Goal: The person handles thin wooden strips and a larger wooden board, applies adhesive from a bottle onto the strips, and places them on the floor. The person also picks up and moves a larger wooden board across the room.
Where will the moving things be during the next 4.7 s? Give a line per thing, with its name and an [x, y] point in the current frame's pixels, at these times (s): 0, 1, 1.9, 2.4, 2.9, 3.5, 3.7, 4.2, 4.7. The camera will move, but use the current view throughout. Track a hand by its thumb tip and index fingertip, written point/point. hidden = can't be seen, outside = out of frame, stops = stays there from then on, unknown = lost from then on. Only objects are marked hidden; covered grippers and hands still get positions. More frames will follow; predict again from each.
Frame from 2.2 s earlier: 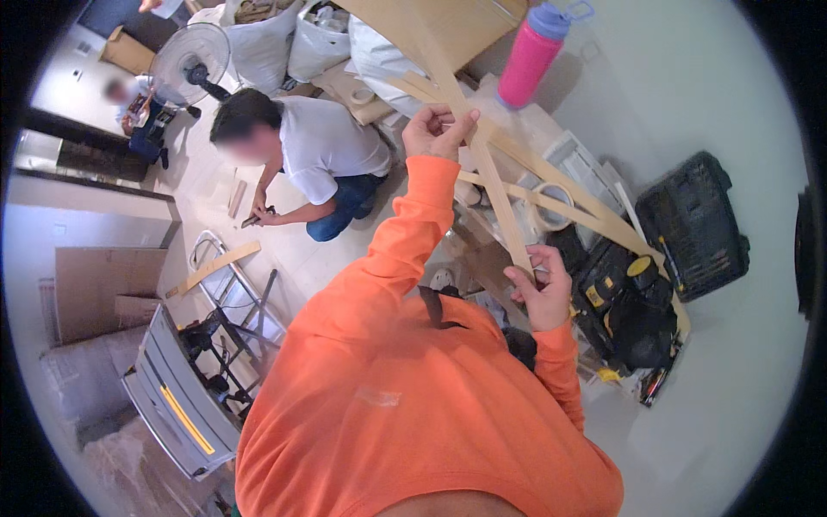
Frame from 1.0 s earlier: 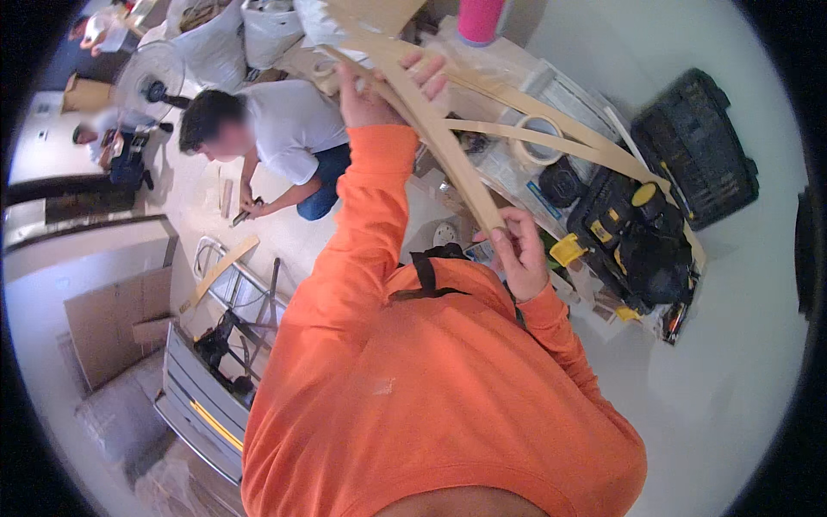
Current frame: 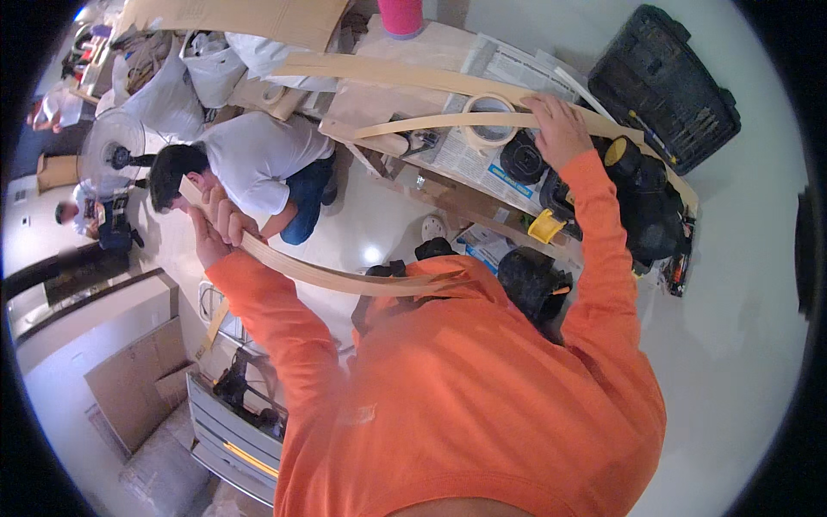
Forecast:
pair of thin wooden strips: [310, 274] [328, 264] [298, 329] [272, 398] [206, 408] [183, 429] [171, 396] [138, 335] [111, 302]
long narrow wooden strip: [504, 119] [517, 95] [445, 69] [445, 69] [445, 69] hidden hidden hidden hidden
left hand: [185, 204]/[201, 204] [210, 202]/[232, 191] [195, 366]/[190, 338] [225, 446]/[218, 436] [186, 444]/[179, 434] [188, 497]/[182, 490] [168, 461]/[162, 453] [132, 394]/[131, 386] [81, 335]/[83, 334]
right hand: [537, 123]/[527, 103] [570, 106]/[559, 93] [428, 312]/[428, 291] [343, 347]/[330, 341] [243, 375]/[242, 361] [178, 337]/[183, 335] [168, 308]/[170, 309] [146, 261]/[149, 262] [147, 248]/[151, 248]

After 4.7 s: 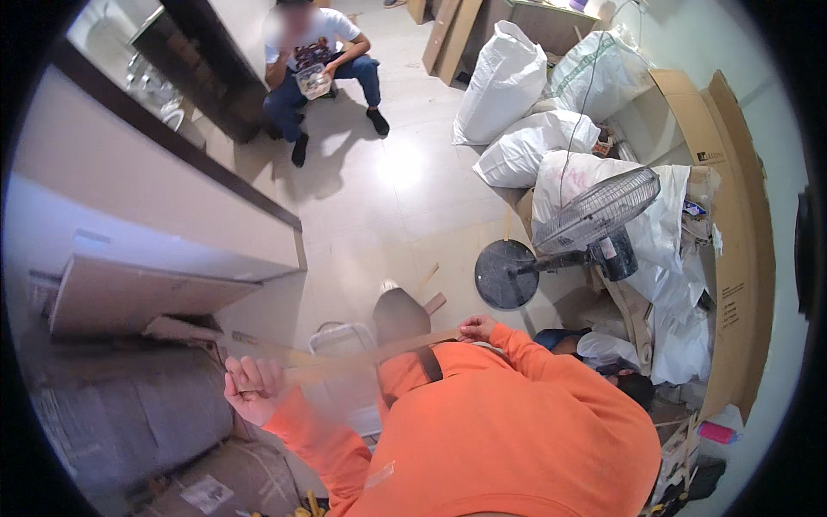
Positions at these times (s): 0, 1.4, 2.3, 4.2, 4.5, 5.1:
pair of thin wooden strips: [362, 358] outside outside outside outside outside
left hand: [228, 376]/[245, 384] [437, 5]/[437, 2] outside outside outside outside
right hand: [462, 328]/[460, 327] outside outside outside outside outside

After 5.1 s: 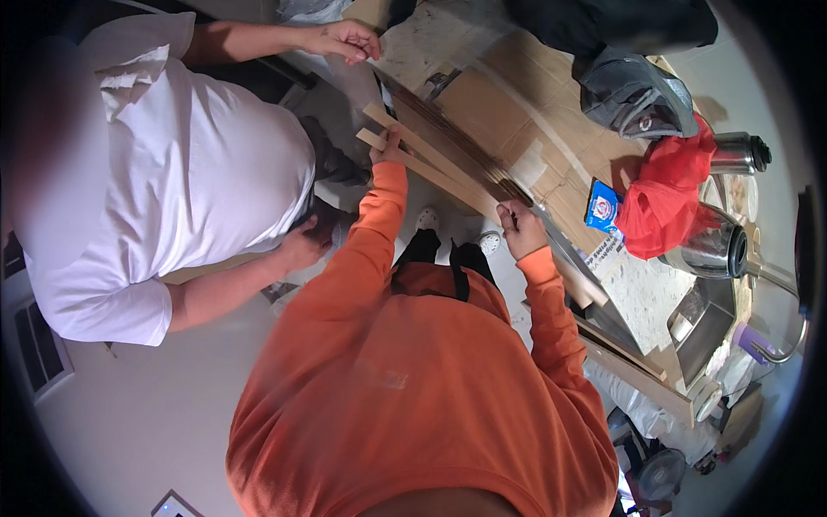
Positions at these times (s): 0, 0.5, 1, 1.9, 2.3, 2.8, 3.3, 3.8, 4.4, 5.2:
pair of thin wooden strips: [463, 189] [466, 187] [466, 186] [463, 188] [464, 159] [437, 195] [415, 207] [389, 208] [416, 242] [429, 328]
left hand: [393, 126]/[396, 124] [398, 120]/[398, 120] [396, 116]/[398, 116] [396, 122]/[392, 123] [406, 110]/[400, 110] [387, 139]/[386, 142] [370, 146]/[377, 141] [379, 149]/[383, 157] [405, 218]/[421, 223] [453, 339]/[441, 332]
right hand: [499, 211]/[500, 209] [498, 204]/[502, 201] [498, 202]/[500, 200] [497, 212]/[505, 198] [505, 193]/[509, 188] [478, 241]/[490, 229] [454, 253]/[466, 232] [497, 197]/[531, 201] [504, 194]/[535, 190] [432, 309]/[440, 302]

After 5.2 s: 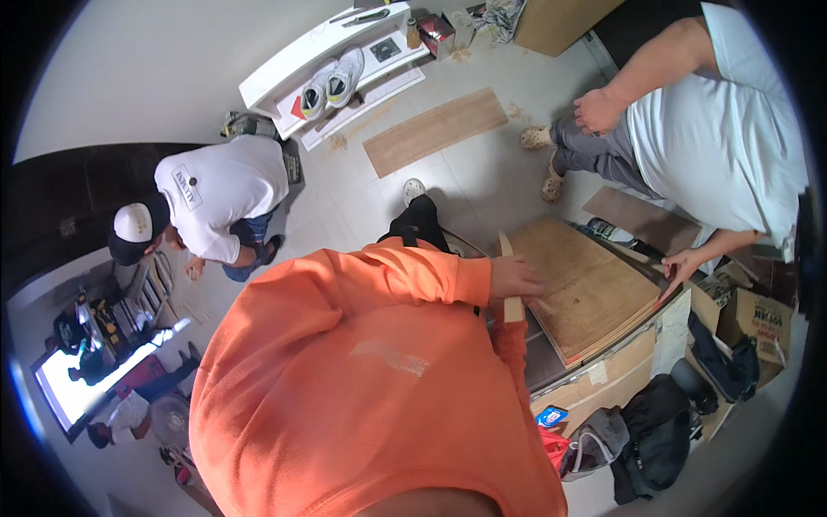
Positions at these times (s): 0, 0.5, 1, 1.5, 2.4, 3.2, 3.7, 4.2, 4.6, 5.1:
pair of thin wooden strips: [507, 258] [453, 164] [458, 140] [475, 106] [447, 91] [357, 134] [409, 159] [471, 193] [546, 263] [558, 253]
plywood boards with red-marked corner: [581, 287] [581, 287] [581, 287] [581, 287] [581, 287] [581, 287] [565, 264] [571, 256] [562, 246] [551, 233]
left hand: [518, 304]/[534, 297] [429, 236]/[437, 228] [445, 198]/[453, 186] [475, 140]/[477, 127] [419, 93]/[426, 102] [353, 140]/[350, 136] [379, 153]/[381, 139] [465, 226]/[451, 219] [573, 286]/[543, 261] [567, 284]/[555, 254]
right hand: [518, 263]/[511, 264] [446, 142]/[449, 142] [450, 126]/[451, 125] [466, 92]/[465, 94] [455, 65]/[452, 65] [472, 196]/[478, 187] [555, 339]/[560, 348] [553, 332]/[564, 327] [554, 334]/[564, 329] [563, 332]/[569, 328]

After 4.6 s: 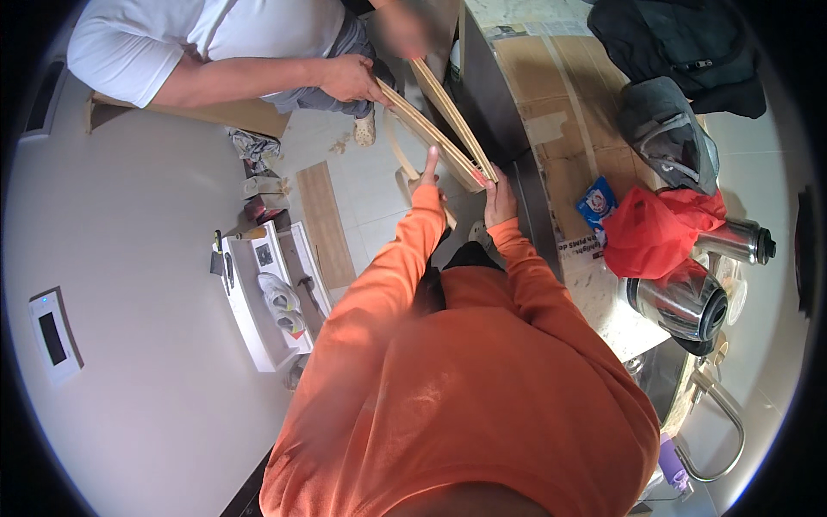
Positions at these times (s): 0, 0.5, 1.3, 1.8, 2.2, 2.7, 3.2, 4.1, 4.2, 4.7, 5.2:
pair of thin wooden strips: [416, 178] [420, 156] [409, 171] [414, 169] [381, 225] [350, 283] [331, 300] [316, 228] [318, 226] [329, 222] [330, 220]
plywood boards with red-marked corner: [433, 140] [429, 144] [412, 161] [411, 137] [407, 153] [380, 170] [395, 168] [324, 184] stops
plywood board: [452, 116] [464, 110] [478, 119] [467, 101] [467, 101] [467, 101] [467, 101] [467, 101] [467, 101] hidden hidden
left hand: [437, 153]/[424, 174] [456, 147]/[424, 157] [440, 162]/[415, 167] [431, 150]/[432, 165] [395, 219]/[397, 226] [361, 285]/[361, 287] [344, 306]/[345, 308] [330, 268]/[321, 268] [332, 263]/[324, 263] [337, 251]/[329, 252] [338, 248]/[335, 248]
right hand: [490, 181]/[493, 164] [492, 168]/[499, 154] [495, 160]/[504, 133] [447, 173]/[455, 147] [430, 154]/[439, 131] [404, 171]/[405, 136] [402, 156]/[402, 124] [307, 201]/[305, 208] [307, 197]/[306, 205] [323, 199]/[325, 198] [327, 194]/[328, 186]

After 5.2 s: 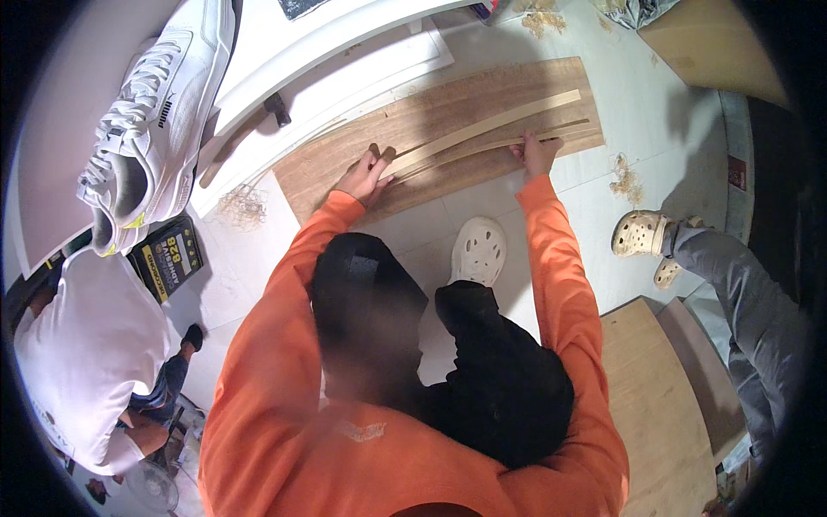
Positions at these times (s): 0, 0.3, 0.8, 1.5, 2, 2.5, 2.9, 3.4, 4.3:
pair of thin wooden strips: [459, 142] [455, 144] [459, 134] [456, 132] [440, 133] [436, 131] [442, 130] [450, 134] [416, 136]
bottle of amber adhesive: outside outside outside outside outside outside outside outside [642, 108]
left hand: [389, 175]/[385, 161] [383, 163]/[378, 141] [393, 182]/[397, 165] [384, 183]/[387, 166] [377, 176]/[377, 158] [371, 173]/[376, 158] [371, 174]/[378, 157] [371, 174]/[378, 157] [387, 154]/[395, 134]
right hand: [524, 131]/[540, 131] [525, 122]/[541, 127] [535, 119]/[548, 121] [561, 97]/[577, 96] [508, 126]/[508, 109] [510, 130]/[506, 118] [506, 117]/[509, 105] outside [651, 131]/[663, 131]

